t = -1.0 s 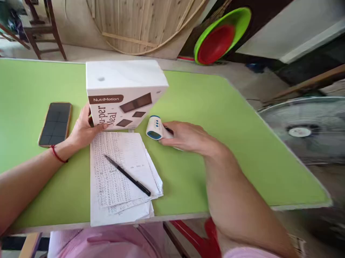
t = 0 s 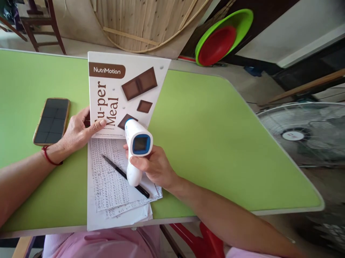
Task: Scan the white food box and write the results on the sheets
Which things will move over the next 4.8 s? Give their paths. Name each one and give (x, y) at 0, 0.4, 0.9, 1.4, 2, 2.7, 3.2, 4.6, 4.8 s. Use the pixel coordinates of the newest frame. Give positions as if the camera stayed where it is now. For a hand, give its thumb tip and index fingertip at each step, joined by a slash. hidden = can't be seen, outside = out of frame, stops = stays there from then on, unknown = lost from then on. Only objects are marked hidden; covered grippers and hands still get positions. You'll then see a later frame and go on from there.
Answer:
white NutriMotion food box: (124, 95) (125, 95) (125, 94) (124, 94) (113, 83) (118, 81) stops
white and blue handheld scanner gun: (137, 148) (137, 150) (136, 149) (139, 147) (152, 134) (163, 135) stops
black pen: (125, 176) (125, 176) (125, 176) (125, 176) (125, 176) (125, 176) (140, 146) (149, 144) (149, 144)
left hand: (111, 121)/(105, 116) (112, 122)/(104, 116) (111, 123)/(105, 115) (112, 123)/(106, 115) (106, 119)/(92, 98) (97, 116)/(77, 90) (130, 166)/(123, 157) (120, 175)/(115, 154) (120, 175)/(115, 154)
right hand: (125, 159)/(135, 161) (123, 161)/(133, 164) (123, 158)/(129, 163) (127, 162)/(132, 161) (147, 148)/(152, 143) (145, 145)/(148, 145) (140, 141)/(127, 135) (127, 139)/(124, 139) (127, 139)/(125, 139)

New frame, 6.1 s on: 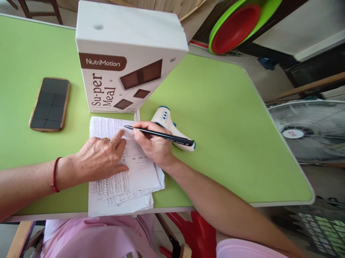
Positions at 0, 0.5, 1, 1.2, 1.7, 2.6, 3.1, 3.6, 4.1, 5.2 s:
white NutriMotion food box: (127, 61) (127, 61) (127, 61) (127, 61) (127, 61) (124, 61) (122, 65) (134, 81) (133, 81) (132, 79)
white and blue handheld scanner gun: (170, 126) (170, 126) (170, 126) (170, 126) (170, 126) (170, 126) (164, 125) (142, 142) (139, 140) (138, 139)
black pen: (159, 134) (160, 134) (161, 133) (163, 133) (161, 133) (130, 167) (124, 174) stops
left hand: (120, 164)/(116, 144) (120, 164)/(116, 143) (120, 164)/(116, 144) (120, 165)/(116, 144) (121, 165)/(116, 144) (111, 104)/(96, 75) (108, 104)/(95, 87) (115, 112)/(102, 101) (116, 112)/(106, 102) (117, 112)/(104, 103)
right hand: (132, 129)/(131, 129) (133, 130)/(131, 131) (135, 128)/(133, 129) (136, 129)/(134, 129) (135, 128)/(132, 128) (120, 157)/(109, 157) (157, 135)/(174, 136) (132, 155)/(140, 157) (126, 152)/(137, 155) (124, 151)/(128, 153)

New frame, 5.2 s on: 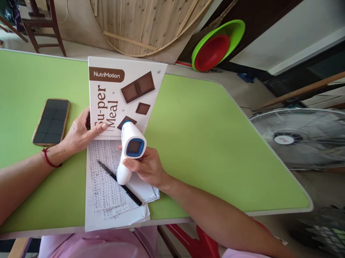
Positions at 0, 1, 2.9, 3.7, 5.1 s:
white NutriMotion food box: (122, 97) (122, 99) (128, 90) stops
white and blue handheld scanner gun: (131, 148) (160, 139) stops
black pen: (120, 183) (120, 183) (175, 162) (152, 147) (149, 147)
left hand: (111, 124)/(101, 117) (114, 126)/(103, 109) unknown
right hand: (119, 160)/(124, 163) (145, 152)/(154, 155) (152, 150)/(135, 149) (128, 141)/(128, 141) (126, 139)/(126, 142)

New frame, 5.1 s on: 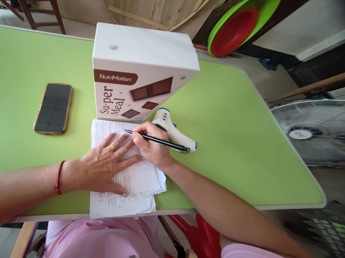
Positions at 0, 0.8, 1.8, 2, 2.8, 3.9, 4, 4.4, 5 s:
black pen: (157, 140) (160, 140) (162, 140) (162, 140) (174, 159) (149, 142) (150, 142) (154, 142) (155, 139)
right hand: (133, 131)/(133, 135) (134, 132)/(135, 135) (136, 131)/(138, 136) (137, 132)/(138, 135) (150, 138)/(146, 134) (139, 134)/(140, 127) (139, 135)/(140, 129) (141, 136)/(143, 130) (142, 136)/(144, 129)

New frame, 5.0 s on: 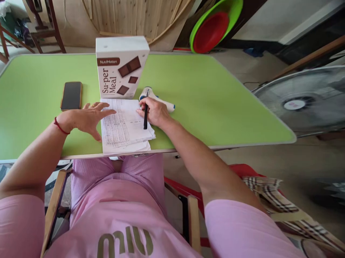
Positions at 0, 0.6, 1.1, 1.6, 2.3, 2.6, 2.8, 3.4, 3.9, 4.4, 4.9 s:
white NutriMotion food box: (121, 69) (121, 69) (121, 69) (121, 69) (121, 69) (121, 69) (121, 69) (119, 73) (120, 78) (124, 83) (130, 97)
white and blue handheld scanner gun: (156, 98) (156, 98) (156, 98) (156, 98) (156, 98) (156, 98) (156, 98) (156, 98) (151, 99) (155, 136) (146, 147)
black pen: (146, 112) (147, 113) (148, 110) (147, 108) (148, 114) (146, 114) (143, 120) (121, 129) (124, 128) (124, 128) hidden
stack of handwritten paper sheets: (125, 127) (125, 127) (125, 124) (123, 123) (127, 140) stops
left hand: (101, 141)/(115, 112) (117, 152)/(133, 136) (114, 133)/(127, 137) (120, 147)/(126, 134) (128, 157)/(149, 123) (125, 147)/(127, 117) (122, 148)/(123, 118) (116, 96)/(103, 73) (115, 98)/(109, 93) (113, 117)/(115, 106) (117, 130)/(119, 116)
right hand: (137, 113)/(138, 108) (139, 112)/(137, 107) (135, 110)/(137, 106) (133, 109)/(138, 106) (138, 108)/(138, 108) (136, 112)/(136, 108) (133, 117)/(132, 114) (136, 131)/(130, 126) (148, 105)/(154, 104) (147, 148)/(141, 146) (135, 158)/(135, 156)

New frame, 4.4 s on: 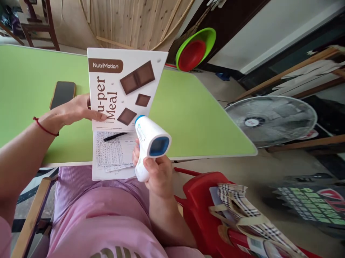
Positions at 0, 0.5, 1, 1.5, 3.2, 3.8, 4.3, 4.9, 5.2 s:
white NutriMotion food box: (123, 89) (129, 104) (128, 105) (130, 104) (116, 85) (116, 86) (120, 85) stops
white and blue handheld scanner gun: (149, 145) (139, 157) (136, 158) (136, 158) (161, 127) stops
black pen: (116, 135) hidden hidden hidden (165, 124) (145, 119) (145, 121) (147, 119) (144, 121)
left hand: (108, 122)/(110, 110) (111, 136)/(113, 122) (110, 136)/(113, 122) (110, 137)/(114, 121) (106, 110)/(101, 95) (106, 110)/(101, 96) unknown
right hand: (141, 157)/(134, 153) (129, 166)/(127, 164) (127, 168)/(123, 161) (127, 168)/(125, 162) (135, 119)/(139, 119) (125, 119)/(127, 120) (125, 119)/(125, 120) (129, 119)/(130, 122) (126, 118)/(130, 122)

